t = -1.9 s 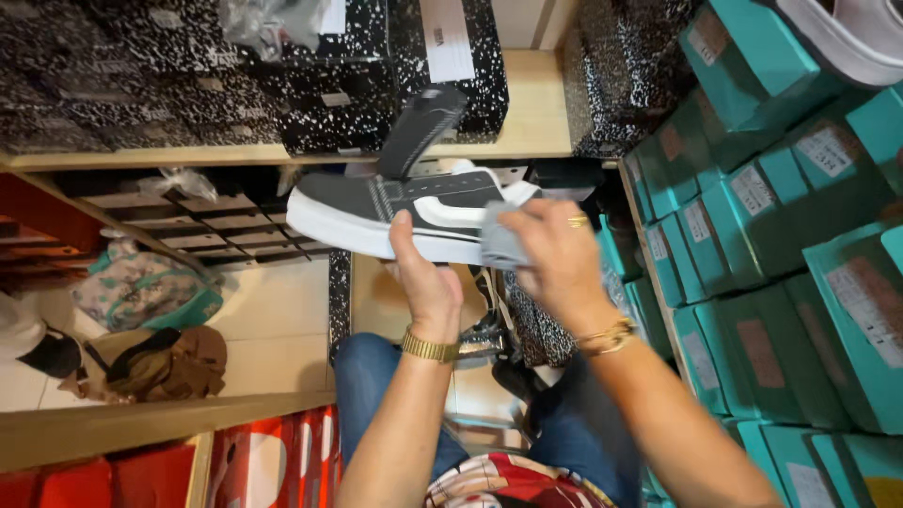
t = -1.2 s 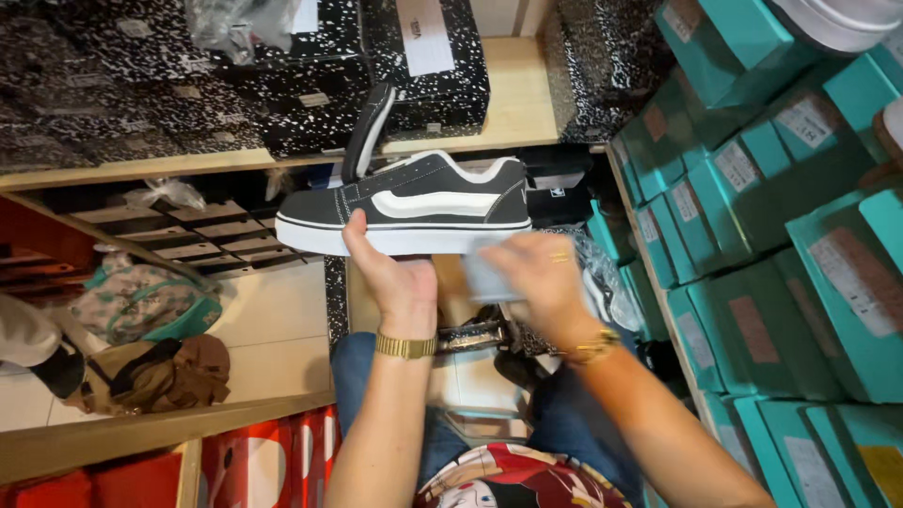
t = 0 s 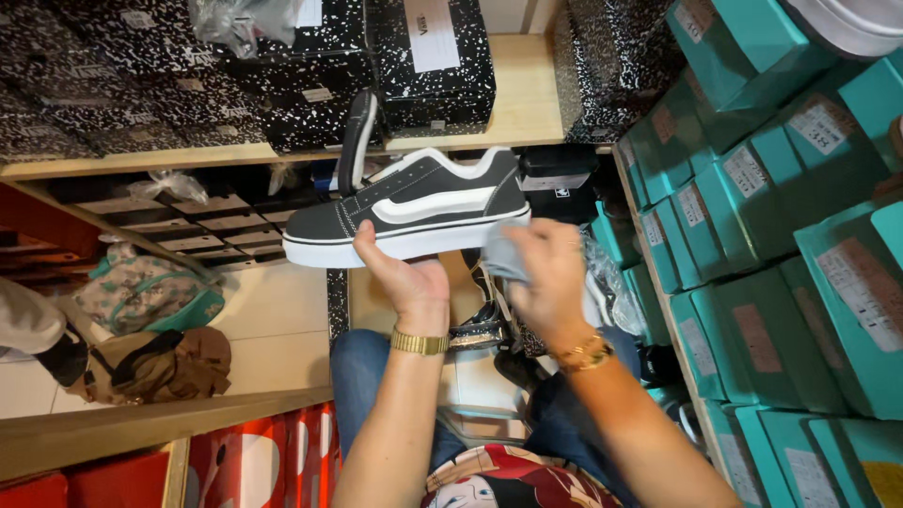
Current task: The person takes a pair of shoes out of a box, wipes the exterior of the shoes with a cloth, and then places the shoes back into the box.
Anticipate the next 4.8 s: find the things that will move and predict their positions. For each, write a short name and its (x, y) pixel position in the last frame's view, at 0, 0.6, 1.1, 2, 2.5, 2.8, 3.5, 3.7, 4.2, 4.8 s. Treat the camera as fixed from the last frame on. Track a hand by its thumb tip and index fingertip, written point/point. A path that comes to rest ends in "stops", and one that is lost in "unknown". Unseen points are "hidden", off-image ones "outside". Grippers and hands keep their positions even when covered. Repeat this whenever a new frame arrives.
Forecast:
black and white sneaker without laces: (409, 209) (415, 205) (430, 204) (412, 202) (411, 200) (411, 202) (403, 206) (410, 205) (406, 210) (433, 264)
gray cloth: (504, 254) (551, 234) (450, 259) (504, 246) (506, 244) (537, 223) (521, 227) (515, 244) (529, 242) (548, 281)
left hand: (366, 224)/(377, 206) (370, 218)/(380, 204) (393, 217)/(405, 206) (365, 218)/(377, 200) (365, 218)/(376, 202) (363, 220)/(377, 203) (360, 227)/(372, 207) (358, 229)/(373, 209) (352, 231)/(368, 206) (393, 236)/(425, 222)
right hand: (513, 269)/(509, 241) (546, 236)/(551, 221) (469, 272)/(455, 243) (511, 241)/(529, 219) (513, 236)/(532, 194) (528, 216)/(537, 191) (514, 222)/(527, 205) (509, 232)/(521, 203) (527, 235)/(533, 220) (542, 283)/(559, 255)

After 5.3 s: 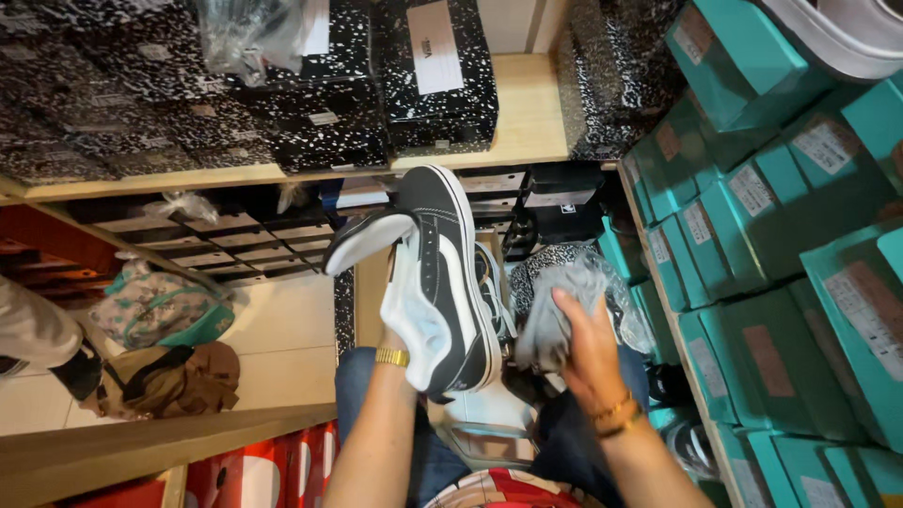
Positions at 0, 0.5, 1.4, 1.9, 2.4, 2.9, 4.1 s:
black and white sneaker without laces: (440, 282) (452, 295) (441, 286) (455, 283) (478, 298) (500, 299) (495, 312)
gray cloth: (557, 310) (504, 315) (495, 348) (506, 326) (534, 291) (636, 197) (534, 252)
left hand: (404, 265)/(407, 243) (429, 259)/(465, 266) (414, 279)/(430, 285) (434, 276)/(451, 284) (464, 295)/(476, 281) (511, 337)/(471, 254) (503, 345)/(479, 276)
right hand: (558, 297)/(578, 274) (497, 333)/(494, 290) (507, 369)/(496, 336) (508, 331)/(510, 314) (541, 290)/(546, 271) (660, 169)/(634, 157) (542, 270)/(523, 246)

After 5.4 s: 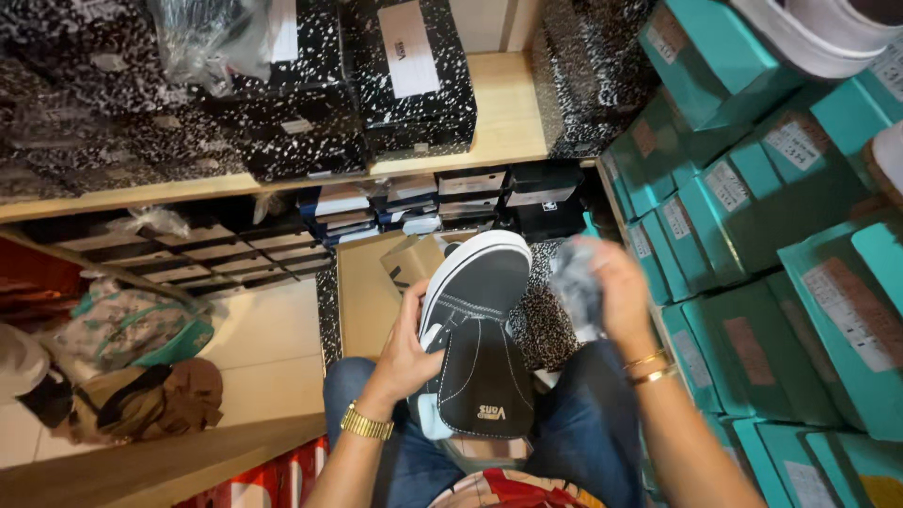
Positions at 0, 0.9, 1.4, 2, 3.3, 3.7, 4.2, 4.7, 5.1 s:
black and white sneaker without laces: (473, 327) (469, 334) (473, 335) (452, 303) (437, 293) (418, 285) (429, 286) (417, 247) (412, 229)
gray cloth: (576, 282) (531, 260) (498, 228) (512, 330) (455, 289) (463, 346) (477, 292) (495, 284) (523, 265)
left hand: (460, 354)/(438, 286) (460, 376)/(446, 300) (458, 359)/(443, 286) (444, 308)/(448, 292) (404, 285)/(423, 288) (391, 286)/(411, 294) (409, 288)/(427, 288) (382, 244)/(397, 240) (376, 233)/(393, 220)
right hand: (591, 266)/(572, 255) (509, 278)/(512, 271) (482, 241)/(478, 228) (503, 328)/(508, 319) (449, 307)/(440, 287) (470, 367)/(454, 349) (477, 299)/(470, 281) (496, 294)/(496, 277) (531, 275)/(533, 260)

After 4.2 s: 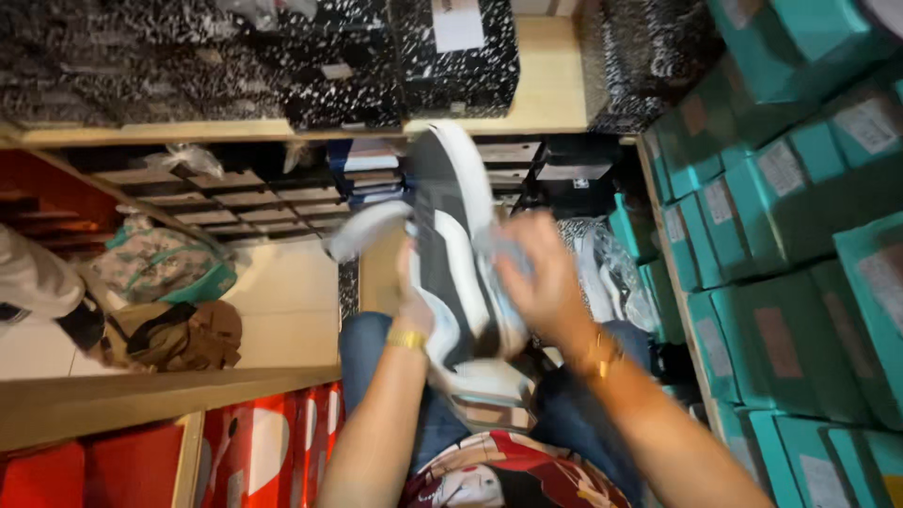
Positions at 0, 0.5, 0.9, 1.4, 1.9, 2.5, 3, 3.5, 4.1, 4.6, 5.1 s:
black and white sneaker without laces: (454, 247) (446, 206) (442, 189) (441, 199) (465, 190) (435, 231) (498, 237) (471, 242) (451, 232) (491, 290) (529, 348)
gray cloth: (505, 254) (523, 249) (554, 231) (543, 225) (529, 257) (548, 340) (622, 243) (560, 201) (534, 228) (626, 269) (654, 370)
left hand: (434, 247)/(453, 249) (412, 199)/(427, 197) (406, 188)/(423, 178) (407, 196)/(422, 182) (435, 186)/(436, 203) (318, 254)/(298, 189) (406, 226)/(443, 225) (433, 282)/(470, 286) (435, 278)/(475, 288) (456, 281)/(484, 298) (483, 289)/(515, 323)
right hand: (504, 261)/(499, 242) (523, 260)/(525, 242) (562, 242)/(566, 227) (549, 233)/(556, 217) (571, 229)/(570, 199) (552, 256)/(535, 219) (617, 176)/(582, 188) (563, 192)/(564, 174) (537, 231)/(535, 224) (612, 227)/(581, 237) (628, 324)/(603, 344)

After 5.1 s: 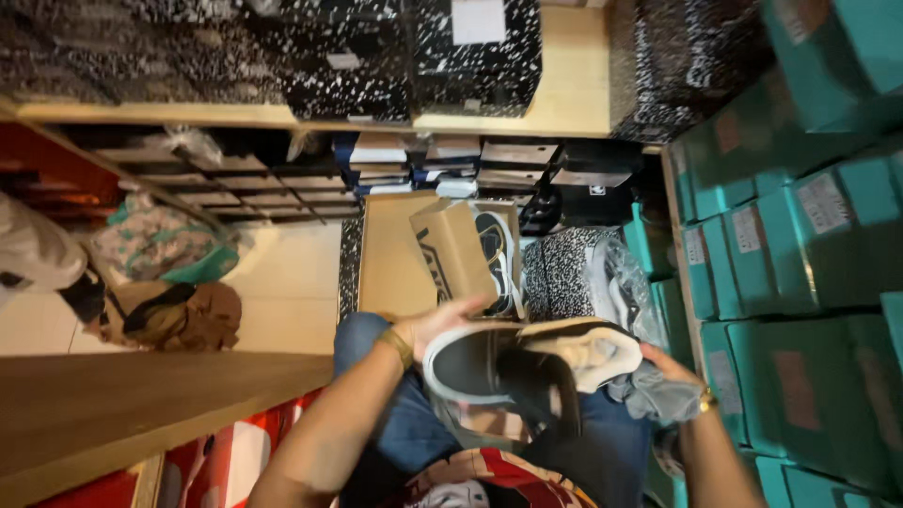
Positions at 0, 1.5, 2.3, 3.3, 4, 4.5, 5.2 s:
black and white sneaker without laces: (529, 363) (450, 244) (413, 290) (407, 287) (400, 291) (406, 291) (481, 241)
gray cloth: (657, 394) (557, 90) (557, 90) (557, 90) (557, 90) hidden hidden
black and white sneaker with laces and tag: (497, 261) hidden (485, 240) (483, 247) (511, 273) (608, 155) (567, 122)
left hand: (484, 302)/(516, 339) (397, 207)/(424, 207) (350, 252)/(375, 249) (340, 255)/(366, 251) (328, 259)/(353, 249) (336, 262)/(366, 251) (425, 197)/(447, 197)
right hand: (635, 344)/(607, 361) (518, 237)/(509, 256) (507, 288)/(517, 279) (497, 286)/(514, 276) (539, 291)/(531, 295) (662, 185)/(661, 178) (541, 297)/(551, 243)

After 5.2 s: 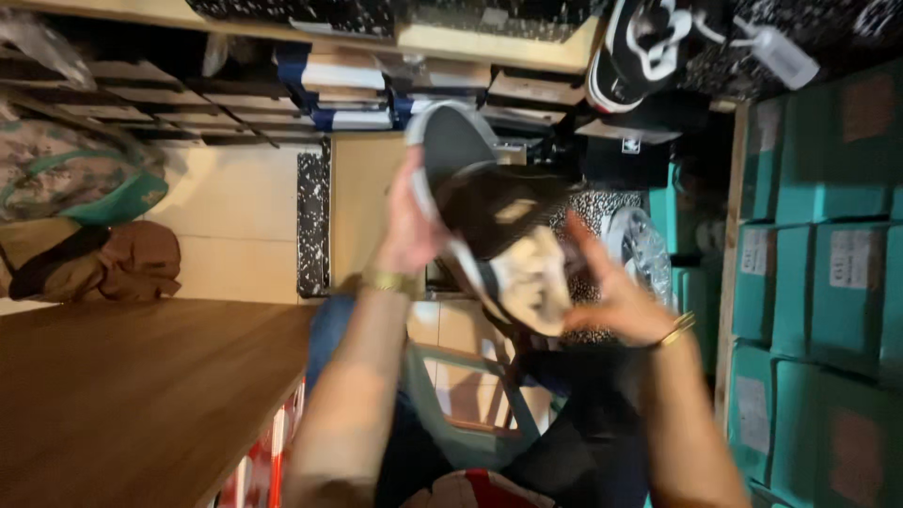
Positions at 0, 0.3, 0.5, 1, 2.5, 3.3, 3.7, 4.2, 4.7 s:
black and white sneaker without laces: (491, 223) (569, 269) (598, 273) (618, 254) (661, 292) (579, 239) (497, 245) (475, 220) (455, 210)
brown Vans paper bag: (442, 222) (442, 222) (467, 236) (443, 242) (477, 208) hidden hidden hidden hidden
white tissue paper: (478, 180) (478, 180) (478, 180) (478, 180) (521, 226) (475, 193) (456, 195) (445, 244) (475, 209)
left hand: (418, 159)/(448, 154) (519, 180)/(506, 172) (462, 225)/(423, 173) (414, 205)/(425, 182) (511, 243)/(513, 241) (447, 226)/(431, 226) (450, 238)/(421, 220) (444, 243)/(438, 244) (443, 233)/(433, 234)
right hand: (564, 308)/(580, 228) (587, 342)/(589, 307) (610, 338)/(611, 305) (635, 324)/(637, 289) (677, 373)/(675, 359) (590, 308)/(600, 292) (505, 279)/(518, 256) (484, 264)/(502, 239) (445, 253)/(454, 260)

